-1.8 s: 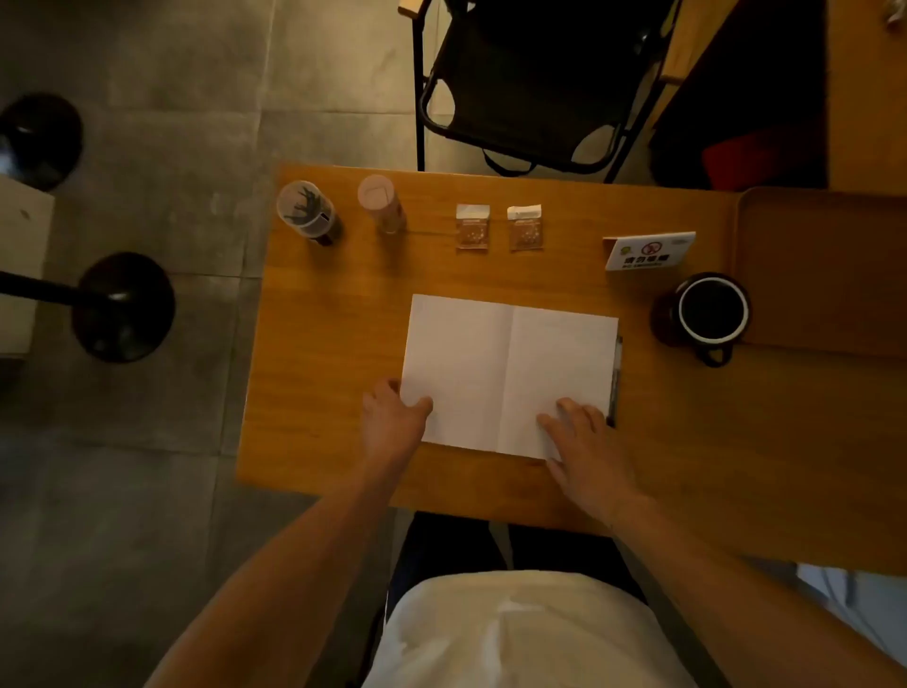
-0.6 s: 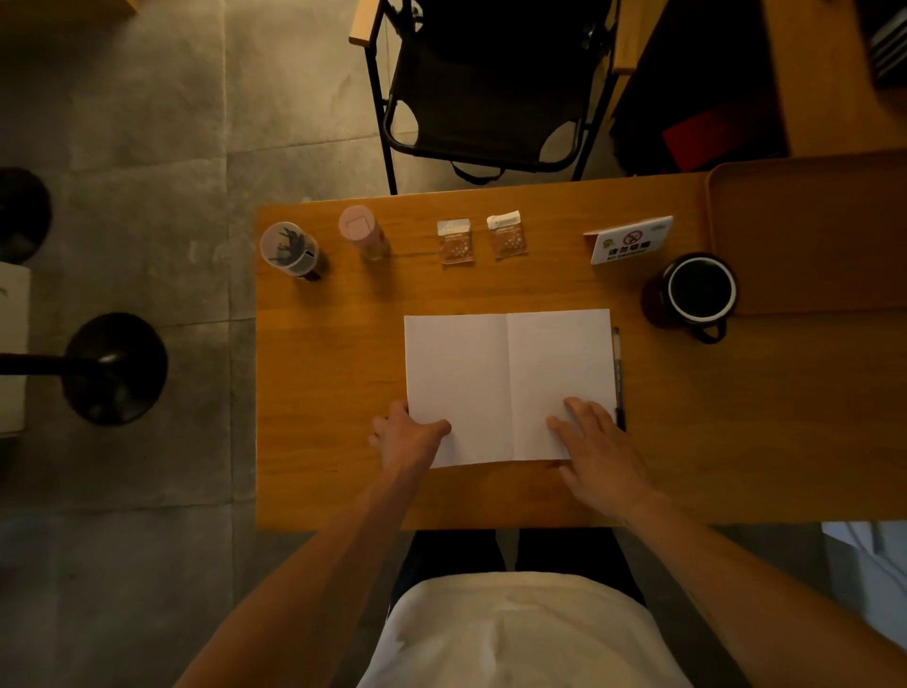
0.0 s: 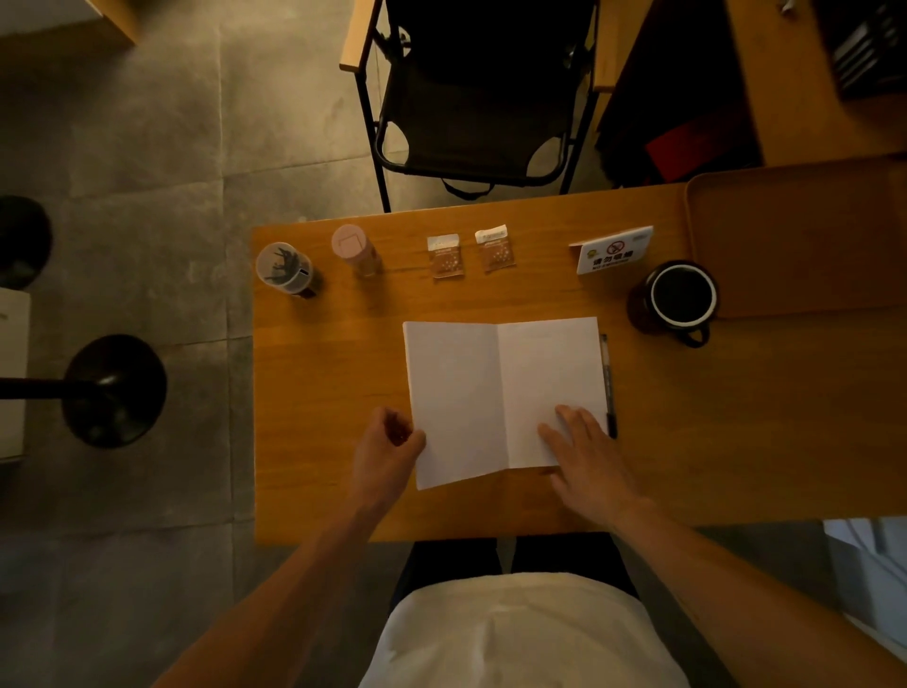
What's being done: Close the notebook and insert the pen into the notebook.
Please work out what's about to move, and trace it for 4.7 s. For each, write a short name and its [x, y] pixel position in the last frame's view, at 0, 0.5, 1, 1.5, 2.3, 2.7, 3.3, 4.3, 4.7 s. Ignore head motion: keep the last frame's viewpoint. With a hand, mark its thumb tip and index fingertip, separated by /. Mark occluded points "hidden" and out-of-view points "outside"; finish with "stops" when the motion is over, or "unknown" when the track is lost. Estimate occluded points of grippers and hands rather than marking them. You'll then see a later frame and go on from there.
red and white notebook: [522, 397] [516, 405] [522, 404] [522, 406] [524, 412] [528, 421] stops
pen with black cap: [608, 384] [608, 384] [608, 384] [608, 384] [598, 370] [580, 296] [505, 313] [488, 337] [481, 346]
left hand: [420, 430]/[408, 429] [484, 442]/[481, 423] [577, 430]/[561, 409] [562, 414]/[546, 400] [499, 384]/[483, 339] [499, 394]/[487, 352] [498, 384]/[490, 343] [489, 373]/[482, 362] [484, 373]/[477, 362]
right hand: [549, 469]/[542, 419] [540, 489]/[518, 442] [591, 516]/[560, 462] [600, 494]/[581, 464] [588, 376]/[602, 336] [565, 307]/[605, 238] [503, 308]/[513, 271] [478, 337]/[486, 340] [495, 359]/[521, 347]

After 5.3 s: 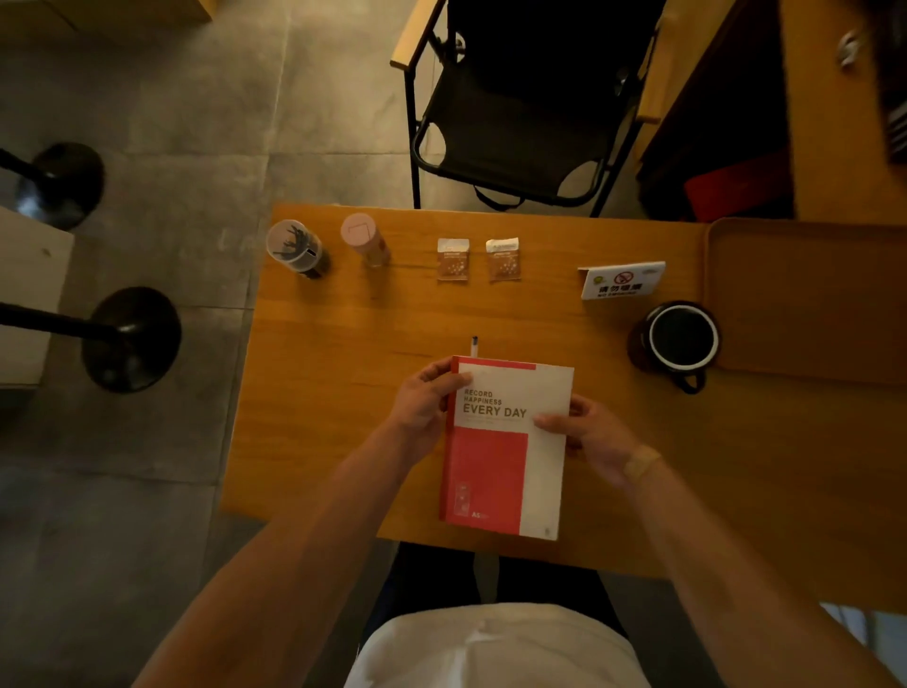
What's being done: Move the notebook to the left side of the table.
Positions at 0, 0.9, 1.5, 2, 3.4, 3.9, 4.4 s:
red and white notebook: [507, 447] [441, 444] [343, 442] [328, 422] [299, 382] [291, 372] [292, 373]
pen with black cap: [475, 346] [394, 338] [293, 345] [294, 328] [272, 307] [264, 299] [267, 298]
left hand: [471, 380]/[470, 370] [398, 435]/[409, 413] [303, 443]/[323, 424] [267, 418]/[277, 395] [262, 452]/[242, 404] [253, 442]/[237, 394] [250, 441]/[233, 395]
right hand: [532, 423]/[535, 402] [449, 431]/[463, 414] [325, 427]/[343, 413] [353, 419]/[359, 401] [319, 459]/[341, 406] [314, 445]/[330, 394] [315, 446]/[330, 395]

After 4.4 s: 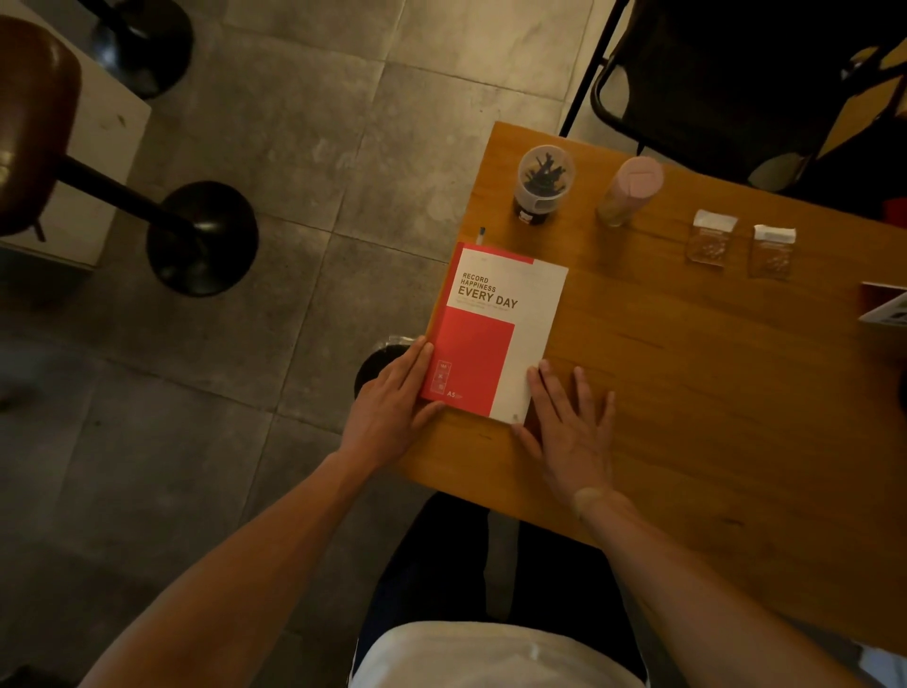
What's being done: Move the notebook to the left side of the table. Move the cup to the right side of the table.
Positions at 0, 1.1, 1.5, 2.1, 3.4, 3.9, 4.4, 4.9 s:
left hand: [445, 402]/[423, 342] [486, 493]/[488, 483] [560, 512]/[554, 481] [787, 590]/[764, 546] outside outside unknown
right hand: [513, 421]/[536, 367] [633, 529]/[632, 499] [724, 584]/[717, 562] outside outside outside outside outside

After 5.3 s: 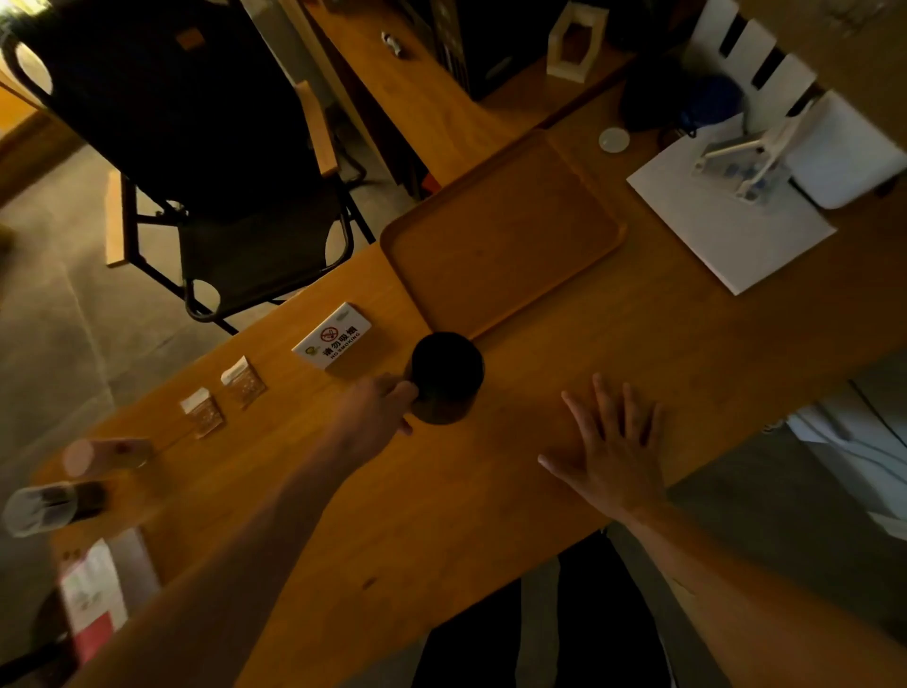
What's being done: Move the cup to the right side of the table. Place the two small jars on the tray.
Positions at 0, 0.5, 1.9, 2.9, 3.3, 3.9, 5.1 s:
black mug: [444, 376] [471, 383] [489, 378] [653, 267] [651, 264] [646, 258] [646, 258]
left hand: [412, 383]/[415, 409] [437, 404]/[453, 427] [462, 397]/[468, 422] [633, 270]/[622, 302] [634, 270]/[627, 300] [557, 340]/[556, 343] [369, 663]/[371, 638]
right hand: [543, 454]/[573, 387] [540, 457]/[571, 390] [582, 418]/[647, 339] [582, 413]/[648, 340] [582, 413]/[647, 340] [582, 414]/[647, 339] [520, 589]/[511, 542]

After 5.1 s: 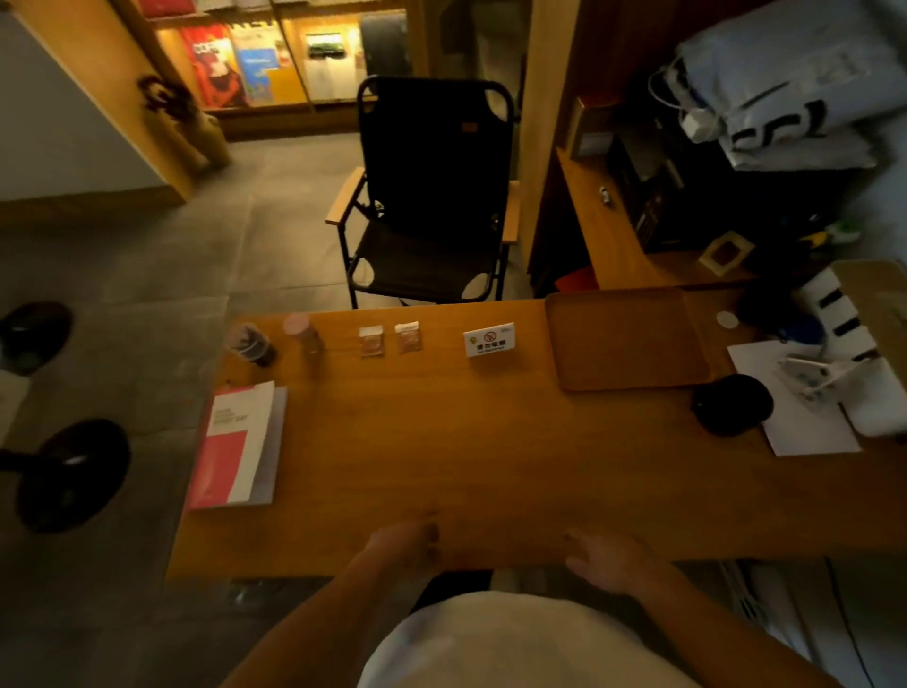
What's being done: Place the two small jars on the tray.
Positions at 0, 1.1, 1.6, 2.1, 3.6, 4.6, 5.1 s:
clear jar of dark clips: [254, 345] [254, 345] [254, 345] [254, 345] [259, 353] [281, 366] [347, 418]
small jar with pink lid: [303, 333] [303, 333] [303, 333] [303, 333] [311, 339] [358, 374] [416, 436]
left hand: [435, 551]/[432, 543] [305, 627]/[307, 623] unknown
right hand: [564, 556]/[560, 531] [490, 571]/[491, 562] unknown

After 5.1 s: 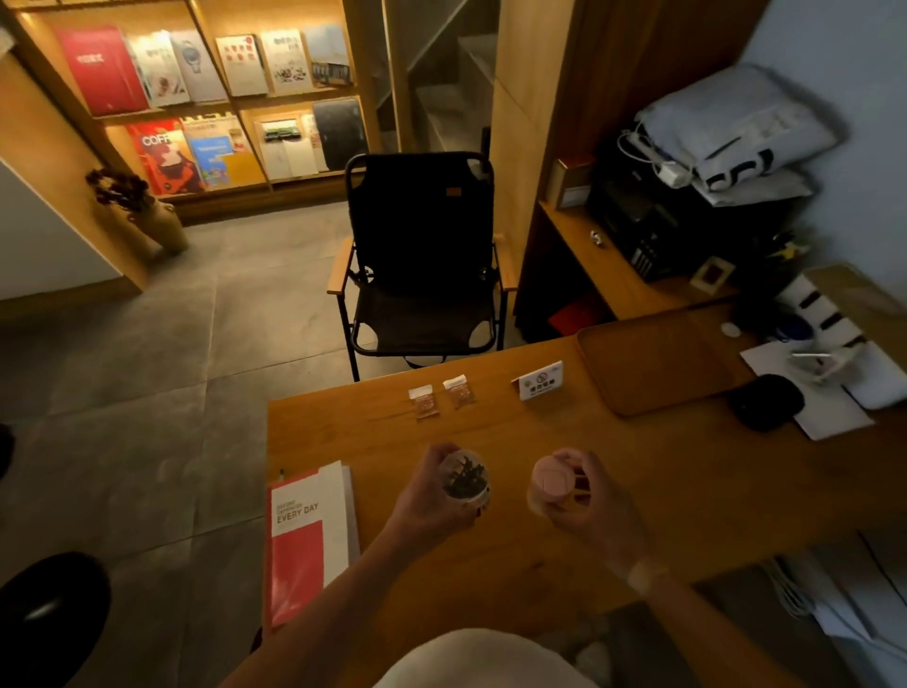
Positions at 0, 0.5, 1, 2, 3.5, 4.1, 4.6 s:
clear jar of dark clips: [463, 479] [620, 524] [699, 510] [629, 390] [603, 331] stops
small jar with pink lid: [551, 482] [740, 528] [841, 522] [701, 375] [635, 324] stops
left hand: [481, 509]/[461, 452] [639, 557]/[612, 494] [719, 543]/[694, 483] [645, 412]/[625, 368] [617, 339]/[591, 316] [611, 343]/[588, 317] [610, 345]/[585, 317]
right hand: [534, 507]/[552, 457] [726, 553]/[745, 496] [823, 546]/[838, 491] [694, 390]/[694, 356] [637, 335]/[631, 313] [633, 334]/[624, 309] [630, 333]/[624, 311]

